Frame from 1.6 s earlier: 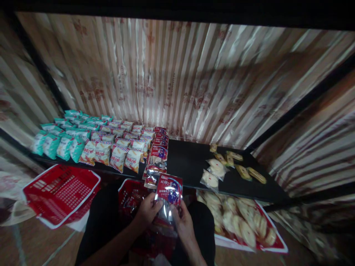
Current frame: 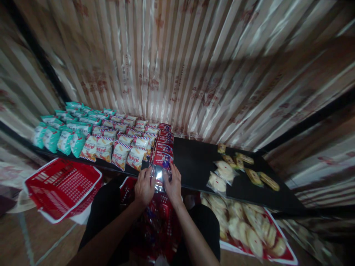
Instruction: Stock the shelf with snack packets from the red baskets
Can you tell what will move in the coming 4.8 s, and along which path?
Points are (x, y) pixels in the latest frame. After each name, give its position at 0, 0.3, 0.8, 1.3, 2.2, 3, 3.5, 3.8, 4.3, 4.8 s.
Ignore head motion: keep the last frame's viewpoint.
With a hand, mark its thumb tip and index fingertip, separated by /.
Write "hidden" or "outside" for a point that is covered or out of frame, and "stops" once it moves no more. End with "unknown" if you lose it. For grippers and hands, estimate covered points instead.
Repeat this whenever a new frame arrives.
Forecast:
red and silver snack packet: hidden hidden hidden hidden (152, 223) (169, 205) (175, 176) (177, 157) (173, 129) (168, 131)
left hand: (153, 177)/(152, 168) (147, 184)/(148, 176) (142, 216)/(146, 205) (150, 231)/(150, 230) (149, 213)/(146, 213) (156, 205)/(154, 197) (168, 181)/(167, 182) (171, 161)/(171, 162) (171, 135)/(171, 129) (171, 137)/(173, 135)
right hand: (166, 172)/(170, 163) (172, 178)/(176, 170) (160, 208)/(159, 204) (143, 231)/(141, 230) (152, 229)/(149, 215) (174, 207)/(168, 204) (181, 184)/(179, 175) (181, 166)/(185, 158) (176, 134)/(180, 129) (171, 132)/(171, 129)

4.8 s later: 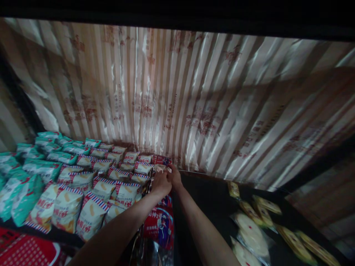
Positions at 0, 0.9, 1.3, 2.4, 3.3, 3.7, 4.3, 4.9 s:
left hand: (167, 180)/(168, 174) (168, 182)/(169, 178) (179, 203)/(180, 198) outside outside outside unknown
right hand: (166, 169)/(166, 164) (169, 170)/(166, 167) (175, 193)/(171, 191) outside outside unknown

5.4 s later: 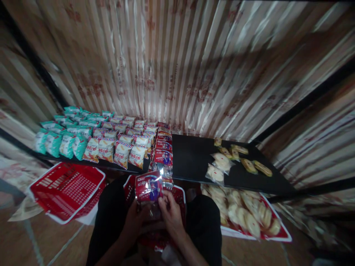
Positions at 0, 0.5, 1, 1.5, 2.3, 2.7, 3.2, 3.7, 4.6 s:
red and silver snack packet: (149, 195) (165, 178) (169, 150) (173, 141) (166, 129) stops
left hand: (150, 205)/(147, 199) (161, 172)/(162, 167) (167, 146)/(165, 139) (169, 137)/(167, 131) (171, 140)/(171, 135) (170, 139)/(172, 135) (169, 140)/(170, 135) (169, 140)/(169, 134) (169, 141)/(170, 137)
right hand: (160, 199)/(158, 196) (175, 173)/(173, 173) (178, 152)/(175, 152) (179, 141)/(179, 141) (171, 131)/(172, 128) (170, 131)/(171, 126) (171, 132)/(172, 127) (173, 133)/(171, 131) (168, 130)/(170, 127)

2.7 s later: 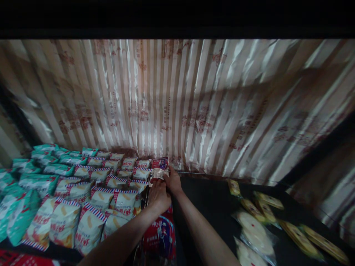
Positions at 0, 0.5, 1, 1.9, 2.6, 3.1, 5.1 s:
red and silver snack packet: (159, 171) (160, 172) (160, 174) (158, 172) (157, 172) (159, 179) (155, 187)
left hand: (167, 194)/(168, 184) (165, 194)/(165, 183) (165, 196)/(164, 182) (165, 196)/(166, 187) (163, 194)/(162, 184) (165, 208)/(166, 194) outside
right hand: (166, 175)/(167, 166) (168, 177)/(168, 168) (170, 178)/(167, 174) (163, 173)/(165, 167) (163, 175)/(165, 167) (171, 186)/(173, 179) unknown

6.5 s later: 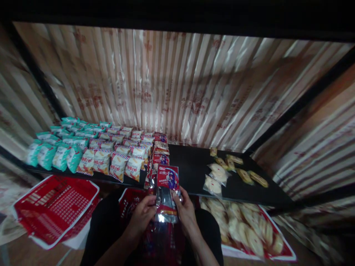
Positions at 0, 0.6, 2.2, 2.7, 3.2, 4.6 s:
red and silver snack packet: (167, 193) (161, 171) (161, 164) stops
left hand: (159, 206)/(157, 198) (157, 183)/(153, 176) unknown
right hand: (174, 193)/(175, 186) (167, 169)/(168, 164) (147, 226)/(141, 217) unknown

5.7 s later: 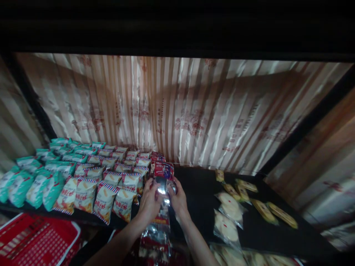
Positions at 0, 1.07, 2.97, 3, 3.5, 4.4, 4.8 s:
red and silver snack packet: (163, 182) (158, 176) stops
right hand: (169, 185)/(172, 176) (165, 184)/(166, 179) outside outside outside outside outside

